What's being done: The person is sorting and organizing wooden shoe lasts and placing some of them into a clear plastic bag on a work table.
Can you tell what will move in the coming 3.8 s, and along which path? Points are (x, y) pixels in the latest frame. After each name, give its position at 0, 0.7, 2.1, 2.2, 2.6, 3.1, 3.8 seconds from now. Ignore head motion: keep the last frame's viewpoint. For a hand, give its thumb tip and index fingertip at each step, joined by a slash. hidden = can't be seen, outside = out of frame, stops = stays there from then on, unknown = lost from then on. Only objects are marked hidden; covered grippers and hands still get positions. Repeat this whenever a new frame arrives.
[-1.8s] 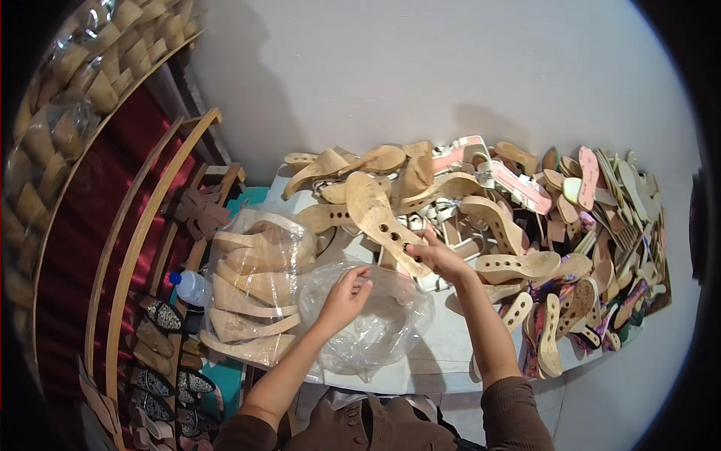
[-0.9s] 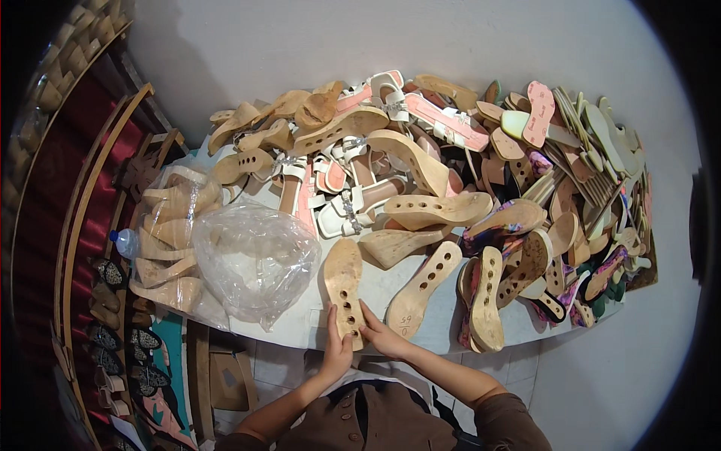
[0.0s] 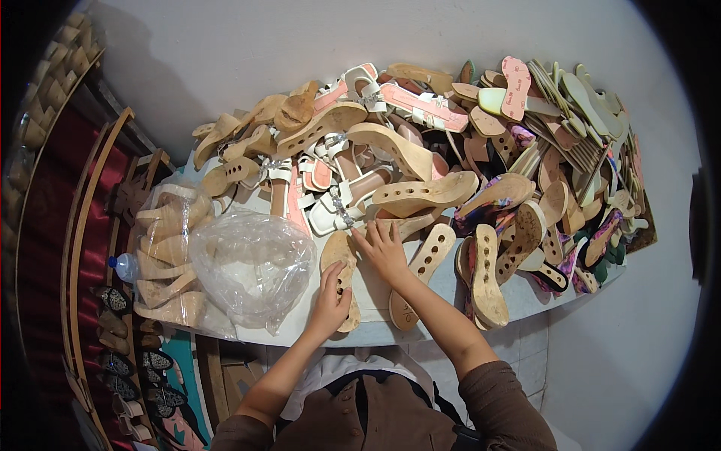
wooden wedge sole with holes: (339, 278) (335, 254) (335, 254) (335, 254) (337, 284) (329, 273) (346, 286)
wooden wedge sole with holes: (397, 229) (392, 232) (347, 288) (348, 283) (361, 270) (347, 274) (342, 273)
left hand: (349, 290)/(345, 264) (341, 277)/(348, 266) (321, 299)/(335, 270) (320, 287)/(337, 261) (333, 277)/(327, 264) (324, 279)/(325, 274) (349, 288)/(341, 276)
right hand: (370, 247)/(357, 225) (395, 254)/(408, 218) (370, 302)/(344, 260) (371, 310)/(345, 256) (349, 269)/(377, 250) (334, 274)/(366, 254) (347, 270)/(351, 263)

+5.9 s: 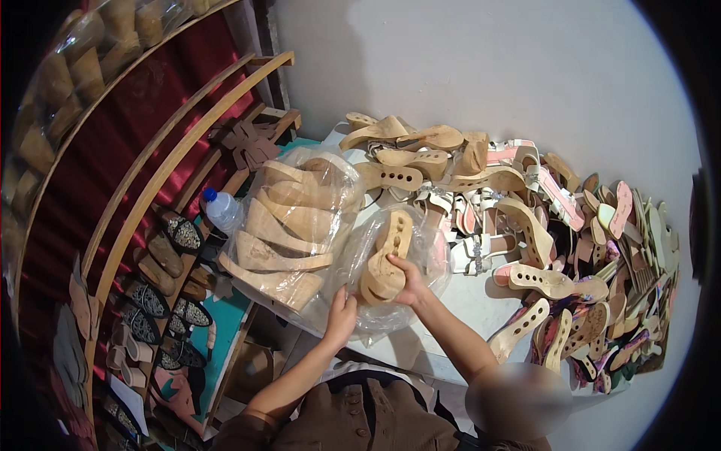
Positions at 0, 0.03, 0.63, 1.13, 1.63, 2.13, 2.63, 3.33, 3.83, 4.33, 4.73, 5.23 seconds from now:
wooden wedge sole with holes: (373, 283) (372, 283) (393, 259) (376, 258) hidden hidden hidden (369, 252) stops
wooden wedge sole with holes: (391, 255) (390, 255) (379, 253) (366, 252) (369, 237) (360, 237) (360, 229) (359, 251) stops
wooden wedge sole with holes: (541, 281) (541, 281) (541, 281) (541, 281) (541, 281) (541, 281) (541, 281) (541, 281) (549, 284) (491, 305) (492, 306) (531, 299)
clear plastic bag: (389, 271) (390, 270) (385, 267) (378, 265) (379, 267) (379, 266) (373, 265) (366, 262) stops
left hand: (355, 298)/(356, 287) (352, 294)/(355, 286) (344, 285)/(348, 285) (340, 299)/(336, 289) (391, 279)/(393, 265) (376, 260)/(373, 256) (386, 254)/(387, 239) (491, 295)/(501, 275) (503, 299)/(505, 274) (443, 341)/(434, 324) (451, 360)/(444, 335) (472, 307)/(464, 284)
right hand: (391, 253)/(374, 255) (390, 256)/(373, 258) (373, 260)/(361, 262) (360, 256)/(366, 251) (411, 235)/(430, 210) (445, 235)/(441, 230) (410, 228)/(418, 206) (493, 301)/(500, 291) (515, 309)/(522, 293) (457, 313)/(465, 291) (452, 328)/(446, 314) (524, 246)/(536, 224)

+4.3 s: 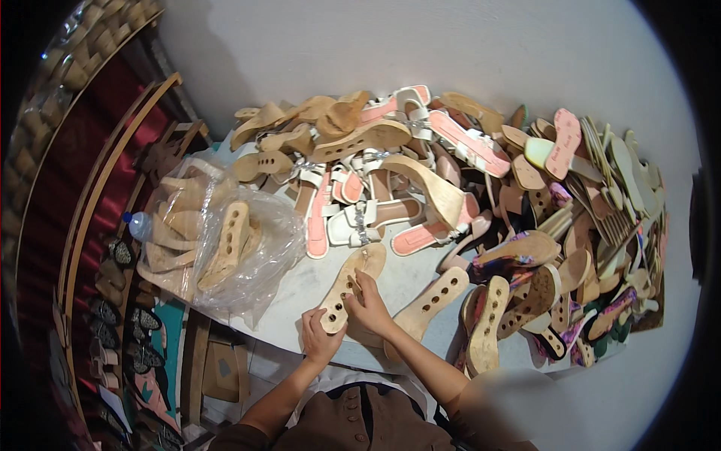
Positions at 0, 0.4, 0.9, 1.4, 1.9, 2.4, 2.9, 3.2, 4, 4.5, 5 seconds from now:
wooden wedge sole with holes: (350, 288) (344, 289) (345, 283) (327, 280) (327, 280) (325, 298) (329, 307) (331, 313) (156, 296) (172, 271) (170, 274)
wooden wedge sole with holes: (430, 187) (430, 187) (423, 177) (384, 243) (359, 308) (355, 291) (357, 294) (359, 296) (275, 237) (279, 216) (264, 241)
left hand: (344, 325)/(322, 308) (355, 346)/(334, 319) (351, 288)/(341, 263) (327, 287)/(317, 265) (351, 327)/(357, 300) (344, 311)/(331, 288) (344, 305)/(346, 288) (344, 307)/(348, 291) (269, 289)/(252, 258) (251, 310)/(253, 292) (254, 317)/(257, 303)
right hand: (351, 295)/(359, 269) (345, 311)/(338, 297) (432, 208)/(440, 180) (405, 259)/(394, 239) (382, 292)/(366, 255) (355, 270)/(361, 268) (355, 281)/(374, 279) (355, 293)/(365, 288) (277, 220)/(246, 235) (277, 220)/(250, 234) (261, 233)/(248, 243)

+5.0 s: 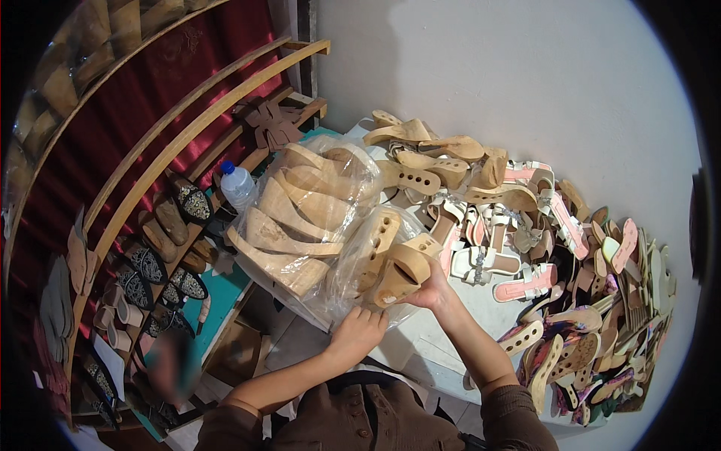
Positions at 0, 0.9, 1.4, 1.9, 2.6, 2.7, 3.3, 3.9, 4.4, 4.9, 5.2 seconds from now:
wooden wedge sole with holes: (373, 248) (373, 248) (373, 248) (373, 248) (373, 248) (373, 248) (373, 248) (379, 242) (374, 250) (368, 255) (359, 256)
wooden wedge sole with holes: (393, 282) (392, 300) hidden hidden hidden hidden hidden hidden hidden hidden hidden
wooden wedge sole with holes: (411, 258) (403, 279) (396, 281) stops
left hand: (373, 329)/(379, 316) (358, 333)/(363, 325) (352, 329)/(359, 302) (352, 337)/(357, 333) (405, 289)/(411, 250) (402, 284)/(408, 243) (402, 284)/(417, 254) (343, 277)/(343, 240) (334, 266)/(340, 236) (337, 265)/(342, 234) (369, 224)/(365, 197)
right hand: (412, 250)/(388, 254) (398, 280)/(398, 279) (394, 283)/(390, 277) (390, 279)/(388, 263) (422, 265)/(437, 241) (432, 258)/(436, 243) (442, 232)/(441, 227) (368, 282)/(348, 262) (359, 296)/(335, 262) (378, 262)/(370, 251) (385, 233)/(374, 222)

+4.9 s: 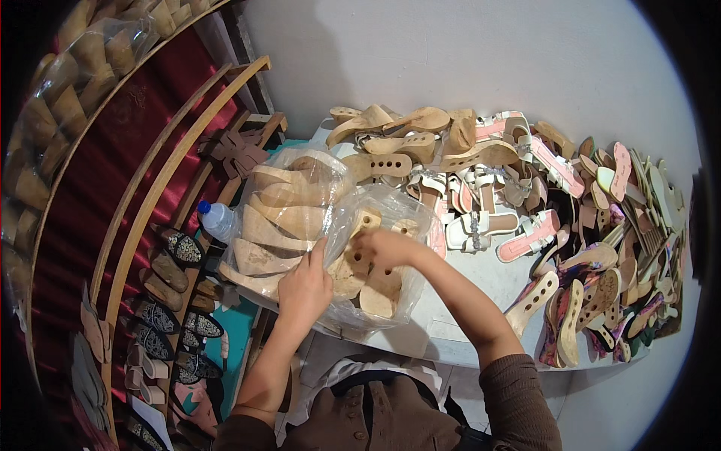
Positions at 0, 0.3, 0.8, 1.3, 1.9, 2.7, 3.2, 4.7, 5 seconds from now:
stained wooden wedge sole: (460, 132) (460, 132) (460, 132) (460, 132) (460, 132) (461, 127) (486, 140) (469, 284) (467, 285)
wooden wedge sole with holes: (478, 156) (478, 156) (478, 156) (478, 156) (478, 156) (478, 156) (461, 158) (479, 276) (469, 303)
left hand: (325, 273)/(321, 241) (347, 223)/(335, 198) (333, 211)/(333, 204) (321, 207)/(320, 200) (406, 200)/(409, 176) (449, 160)/(446, 134) (453, 173)/(463, 148) (461, 320)/(443, 303) (461, 329)/(441, 296)
right hand: (369, 257)/(358, 248) (369, 227)/(355, 219) (357, 241)/(355, 234) (339, 252)/(339, 236) (427, 209)/(423, 200) (460, 155)/(454, 128) (490, 166)/(511, 151) (491, 312)/(501, 302) (486, 312)/(488, 301)

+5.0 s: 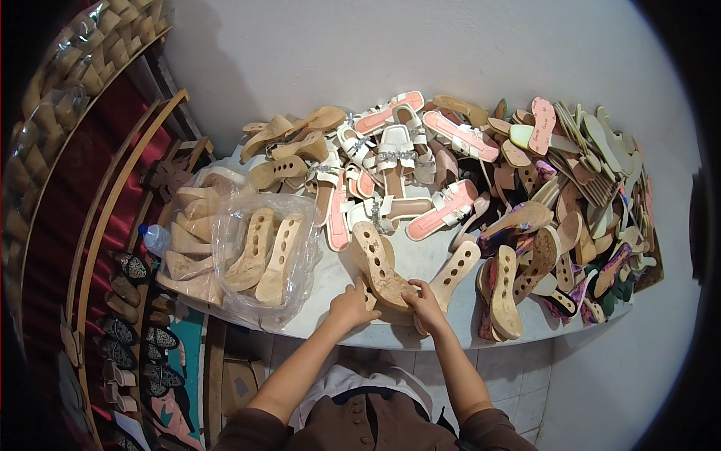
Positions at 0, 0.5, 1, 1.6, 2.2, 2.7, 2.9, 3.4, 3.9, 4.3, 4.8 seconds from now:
stained wooden wedge sole: (382, 268) (382, 265) (395, 256) (402, 261) (418, 288) (378, 279) (373, 283) (389, 281) (392, 286) (376, 286) (374, 285)
wooden wedge sole with holes: (373, 284) (372, 292) (372, 285) (376, 306) stops
left hand: (378, 312)/(354, 282) (386, 310)/(367, 294) (386, 323)/(368, 281) (371, 289)/(376, 284) (354, 279)/(354, 266) (327, 284)/(340, 283) (319, 269)/(327, 262) (352, 269)/(348, 253) (389, 339)/(383, 307) (384, 340)/(372, 309) (386, 340)/(372, 314)
right hand: (403, 292)/(408, 282) (413, 290)/(412, 279) (418, 285)/(419, 273) (427, 292)/(429, 280) (443, 244)/(451, 227) (425, 240)/(421, 240) (428, 270)/(425, 262) (433, 275)/(436, 263) (369, 236)/(371, 229) (346, 241)/(352, 238) (347, 235)/(348, 238)

